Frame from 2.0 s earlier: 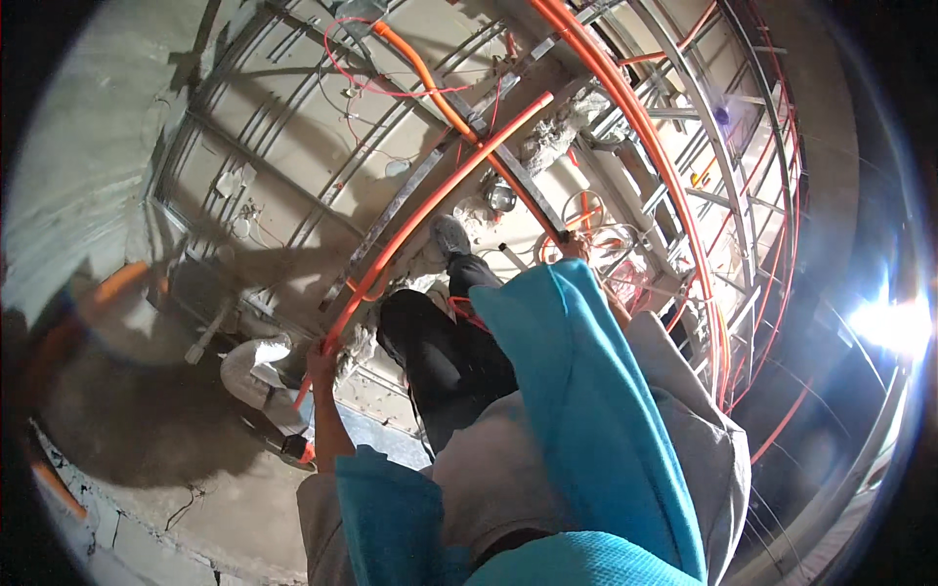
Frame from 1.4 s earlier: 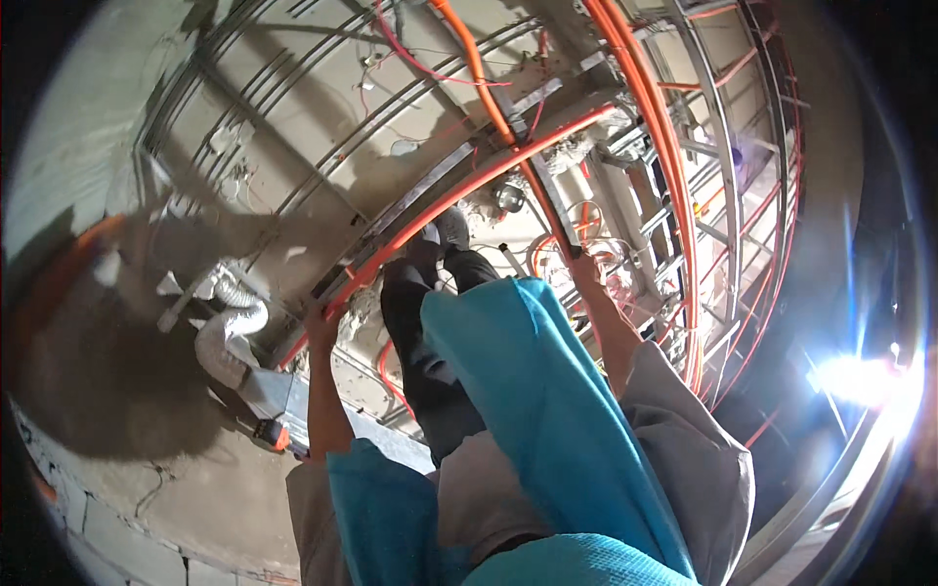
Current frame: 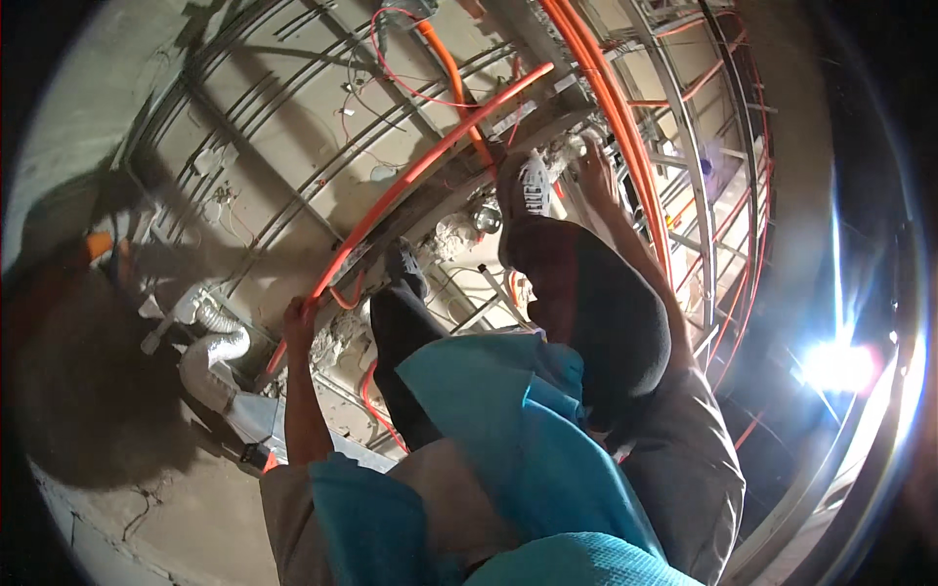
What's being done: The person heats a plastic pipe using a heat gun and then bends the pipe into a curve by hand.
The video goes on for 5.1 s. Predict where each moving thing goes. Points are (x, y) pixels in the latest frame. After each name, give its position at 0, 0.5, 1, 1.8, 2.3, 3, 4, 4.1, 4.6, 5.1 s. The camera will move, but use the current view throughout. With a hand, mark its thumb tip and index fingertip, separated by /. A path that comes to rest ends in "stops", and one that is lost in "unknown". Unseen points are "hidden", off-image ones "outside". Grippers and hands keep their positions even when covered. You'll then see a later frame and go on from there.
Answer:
curved orange plastic pipe: (399, 186) (385, 160) (311, 151) (299, 144) (298, 148) (289, 149) (297, 171) (295, 168) (290, 169) (285, 167)
left hand: (318, 305)/(314, 306) (317, 306)/(313, 303) (330, 294)/(325, 296) (336, 287)/(328, 300) (342, 308)/(340, 313) (340, 298)/(341, 305) (345, 299)/(340, 298) (343, 298)/(340, 296) (333, 298)/(329, 299) (333, 294)/(329, 295)
right hand: (576, 160)/(576, 143) (522, 70)/(515, 59) (444, 5)/outside outside outside (419, 5)/outside outside outside outside outside

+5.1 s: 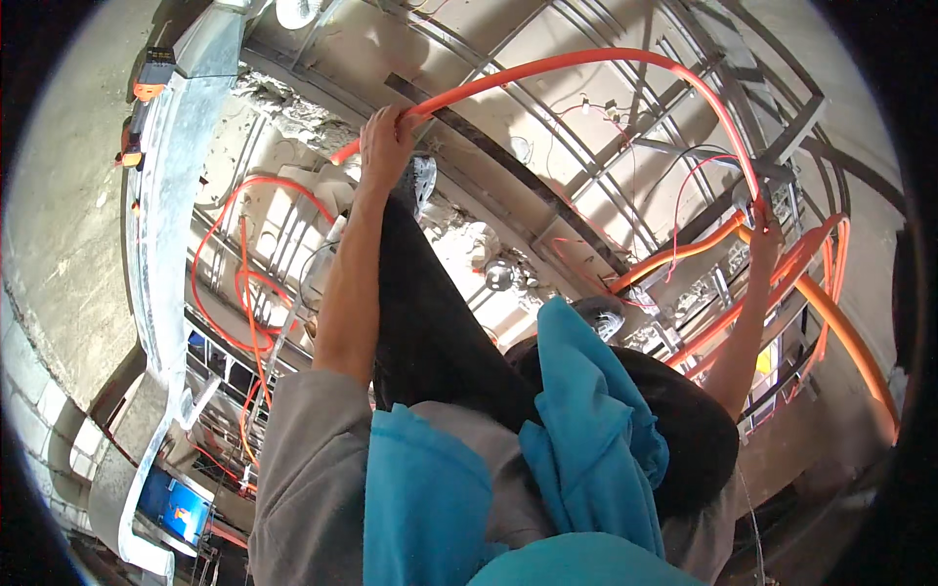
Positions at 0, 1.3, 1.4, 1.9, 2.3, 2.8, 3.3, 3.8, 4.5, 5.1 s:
curved orange plastic pipe: (596, 54) (647, 48) (637, 47) (628, 49) (597, 50) (611, 42) (625, 42) (639, 45) (621, 45) (604, 46)
left hand: (417, 117)/(413, 112) (402, 113)/(400, 107) (399, 114)/(399, 107) (420, 122)/(418, 108) (420, 119)/(416, 107) (406, 125)/(407, 114) (396, 118)/(401, 106) (396, 118)/(399, 104) (408, 121)/(414, 111) (412, 121)/(414, 107)

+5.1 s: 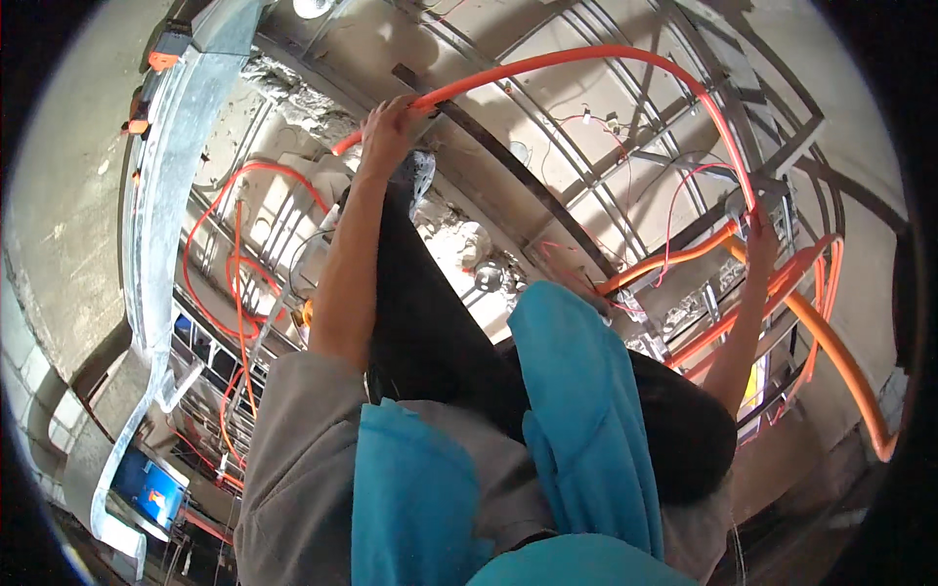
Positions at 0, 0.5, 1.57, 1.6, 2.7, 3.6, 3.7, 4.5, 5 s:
left hand: (413, 111)/(417, 99) (417, 119)/(418, 100) (407, 111)/(405, 102) (406, 112)/(404, 103) (411, 108)/(409, 96) (407, 110)/(412, 102) (413, 111)/(416, 104) (418, 109)/(421, 97) (401, 106)/(398, 94)

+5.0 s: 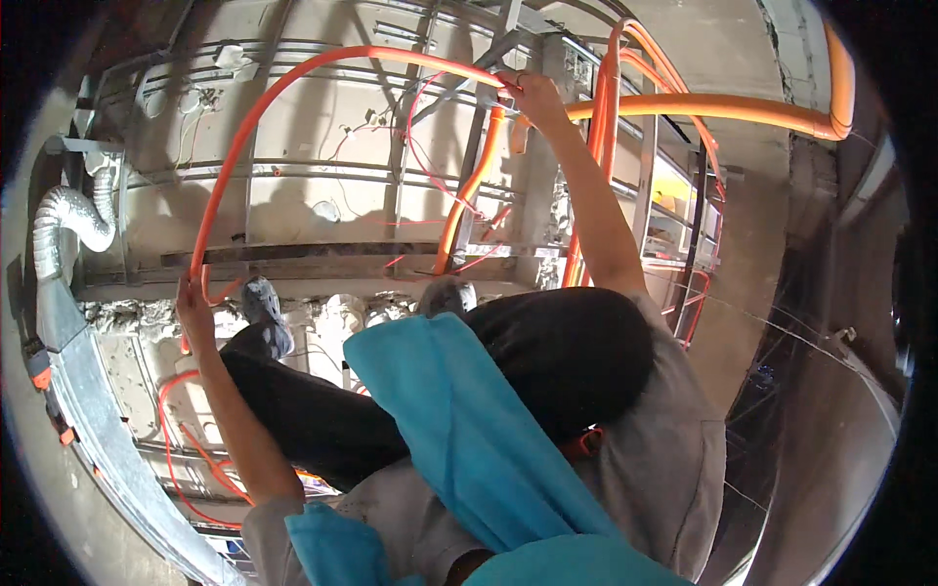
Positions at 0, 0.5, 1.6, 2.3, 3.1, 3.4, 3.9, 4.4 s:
curved orange plastic pipe: (278, 86) (278, 93) (291, 77) (299, 71) (261, 109) (272, 100) stops
right hand: (501, 88)/(500, 75) (513, 79)/(506, 69) (502, 93)/(501, 73) (496, 93)/(501, 69) (508, 78)/(505, 68) (517, 78)/(523, 70) (509, 84)/(506, 71) (510, 80)/(509, 69)

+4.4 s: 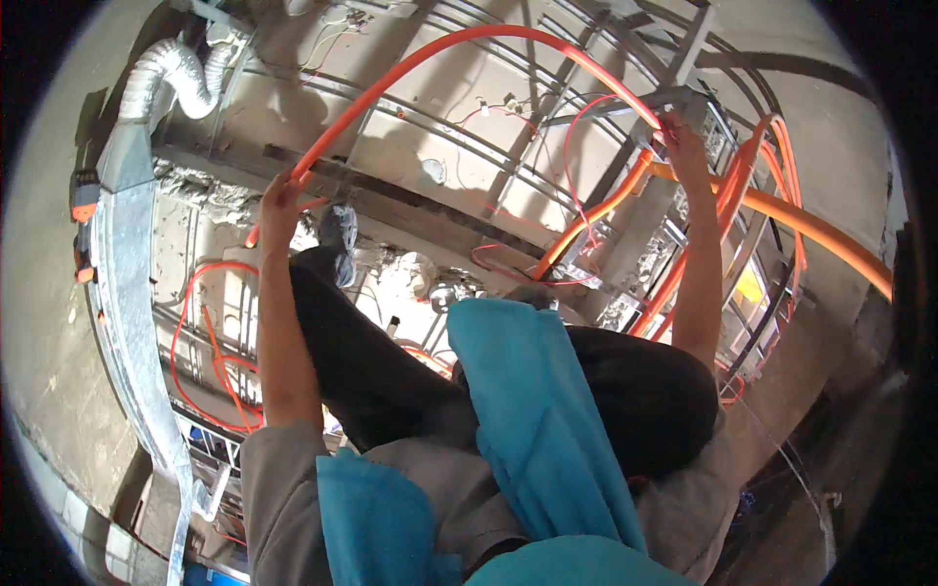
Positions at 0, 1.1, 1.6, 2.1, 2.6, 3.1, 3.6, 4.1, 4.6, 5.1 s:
curved orange plastic pipe: (440, 44) (430, 71) (428, 76) (435, 81) (449, 71) (446, 52) (466, 37) (475, 31) (460, 33) (445, 35)
left hand: (298, 179)/(299, 169) (306, 181)/(272, 170) (302, 181)/(250, 174) (300, 184)/(250, 178) (305, 184)/(276, 171) (307, 186)/(294, 182) (302, 185)/(291, 182) (296, 183)/(286, 178) stops
right hand: (660, 127)/(662, 116) (678, 134)/(677, 122) (682, 135)/(683, 126) (685, 134)/(685, 127) (682, 143)/(686, 134) (661, 132)/(664, 120) (642, 135)/(651, 116) (639, 127)/(646, 118) (638, 127)/(646, 115) (658, 133)/(659, 119)

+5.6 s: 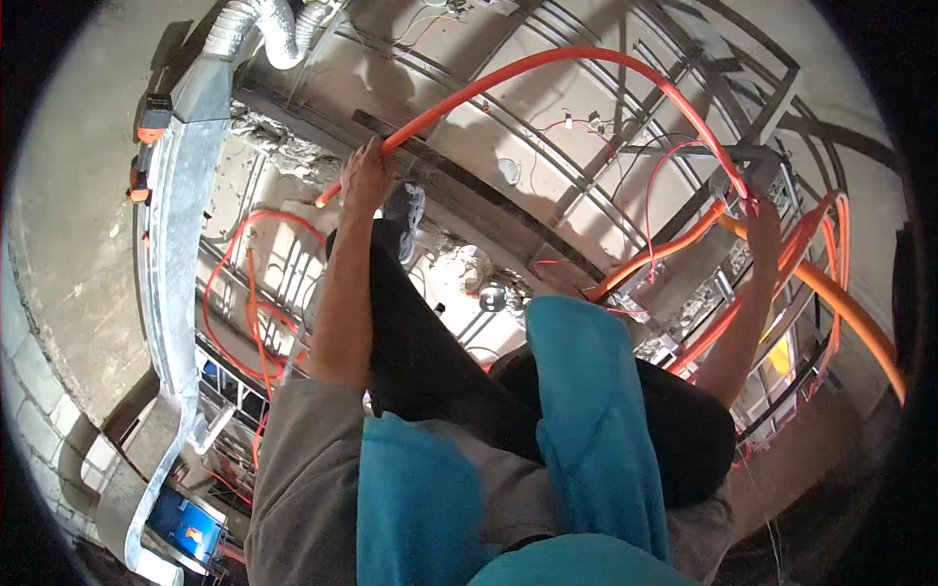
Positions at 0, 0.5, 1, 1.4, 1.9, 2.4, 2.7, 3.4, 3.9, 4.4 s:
curved orange plastic pipe: (539, 59) (542, 61) (535, 58) (558, 55) (566, 53) (543, 58) (532, 62) (553, 64) (574, 55) (576, 54)
left hand: (394, 152)/(382, 149) (397, 152)/(387, 144) (389, 153)/(377, 145) (388, 153)/(376, 148) (386, 153)/(373, 143) (396, 150)/(383, 142) (400, 155)/(385, 149) (414, 158)/(393, 144) (371, 210)/(342, 177) (372, 195)/(336, 176)
right hand: (746, 198)/(749, 188) (687, 113)/(686, 90) (537, 72)/(524, 58) (583, 65)/(575, 58) (683, 119)/(678, 102) (736, 180)/(740, 166) (738, 175)/(739, 162) (746, 189)/(747, 176) (734, 179)/(736, 167) (732, 180)/(735, 166)

